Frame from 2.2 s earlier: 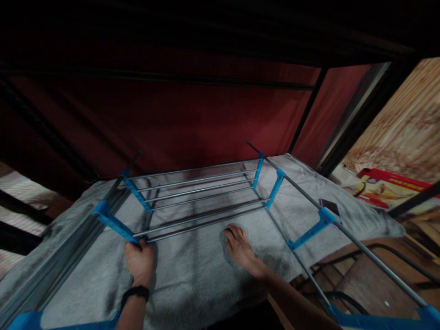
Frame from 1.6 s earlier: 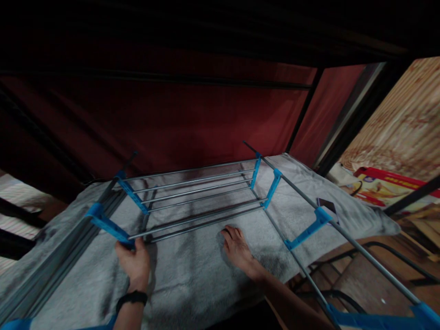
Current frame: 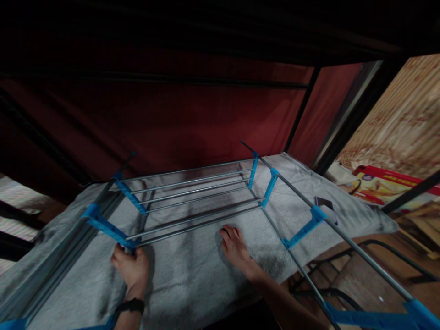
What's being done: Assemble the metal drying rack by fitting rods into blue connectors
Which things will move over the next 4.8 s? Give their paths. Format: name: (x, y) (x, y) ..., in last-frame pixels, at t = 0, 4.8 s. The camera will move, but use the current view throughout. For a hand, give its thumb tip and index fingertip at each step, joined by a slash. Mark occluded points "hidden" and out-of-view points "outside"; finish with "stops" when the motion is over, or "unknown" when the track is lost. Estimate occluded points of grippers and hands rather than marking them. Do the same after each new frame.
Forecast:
left hand: (141, 248)/(122, 242) (186, 251)/(184, 254)

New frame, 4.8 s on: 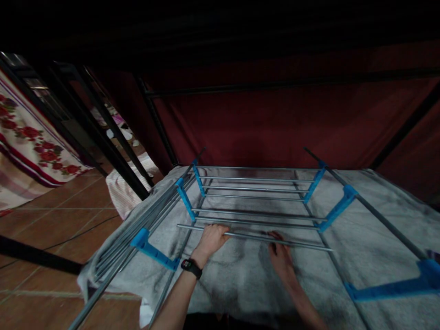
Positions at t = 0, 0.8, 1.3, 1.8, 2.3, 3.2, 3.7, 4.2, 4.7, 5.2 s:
silver metal rod: (250, 237) (238, 243) (229, 241) (236, 238) (242, 227) (242, 220) (242, 219) (239, 210) (239, 205) (239, 209)
left hand: (230, 236)/(227, 238) (218, 246)/(220, 245) (237, 243)/(242, 237) (244, 239)/(250, 234) (253, 227)/(257, 222) (263, 218)/(268, 212) (263, 216)/(268, 211) (260, 209)/(268, 204) (262, 205)/(270, 202) (265, 209)/(270, 203)

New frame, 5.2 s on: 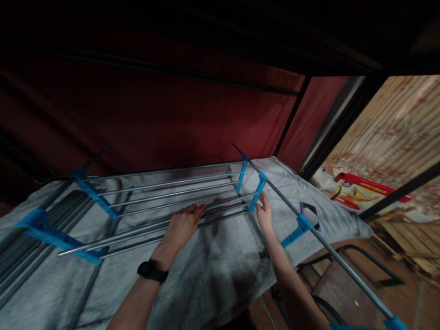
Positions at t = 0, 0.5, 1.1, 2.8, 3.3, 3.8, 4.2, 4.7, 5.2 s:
silver metal rod: (176, 220) (180, 217) (193, 216) (199, 214) (197, 215) (196, 213) (197, 212) (195, 214) (190, 217)
left hand: (200, 214)/(206, 206) (195, 216)/(200, 209) (179, 227)/(188, 212) (96, 270)/(89, 263) (88, 254)/(85, 252) (86, 243)/(82, 243) (87, 240)/(82, 240) (91, 244)/(85, 244) (94, 251)/(90, 249)
right hand: (257, 205)/(259, 191) (253, 215)/(257, 204) (241, 236)/(243, 225) (236, 245)/(231, 236) stops

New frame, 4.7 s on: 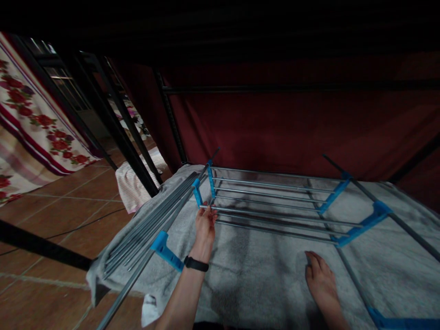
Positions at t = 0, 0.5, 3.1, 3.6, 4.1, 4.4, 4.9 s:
silver metal rod: hidden hidden hidden (212, 168) (270, 204) (274, 223) (278, 249)

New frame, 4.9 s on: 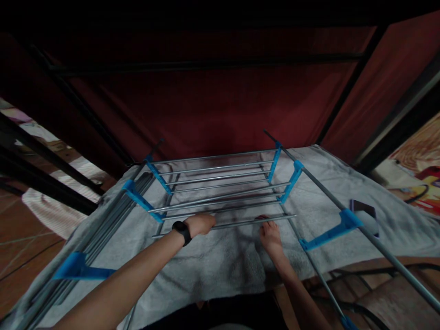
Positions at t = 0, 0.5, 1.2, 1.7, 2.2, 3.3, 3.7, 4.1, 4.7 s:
silver metal rod: (227, 225) (228, 228) (226, 241) (221, 244) stops
left hand: (208, 231)/(212, 232) (203, 233)/(209, 233) (207, 247)/(214, 244) (204, 251)/(210, 249) (203, 244)/(207, 236) unknown
right hand: (264, 228)/(258, 220) (264, 231)/(257, 224) (261, 248)/(252, 241) (247, 245)/(241, 239) (245, 247)/(239, 239) (234, 199)/(230, 194) (246, 193)/(241, 190) stops

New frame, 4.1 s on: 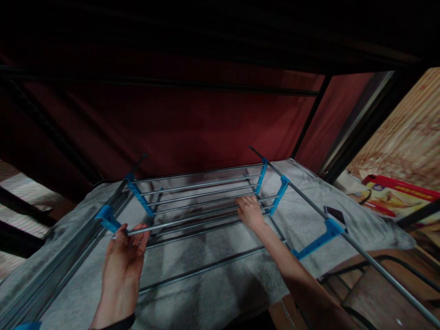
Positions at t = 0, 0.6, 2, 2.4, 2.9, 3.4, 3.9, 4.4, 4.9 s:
left hand: (124, 233)/(128, 229) (123, 231)/(127, 227) (133, 225)/(129, 221) (136, 227)/(132, 224) (138, 227)/(135, 227) (138, 229)/(134, 228) (138, 228)/(134, 229) (142, 240)/(138, 239) (133, 248)/(117, 249)
right hand: (240, 207)/(235, 204) (240, 207)/(236, 204) (240, 205)/(237, 202) (240, 206)/(237, 203) (240, 206)/(237, 203) (241, 207)/(237, 204) (240, 208)/(236, 203) (227, 251)/(216, 246) (225, 264)/(214, 265)

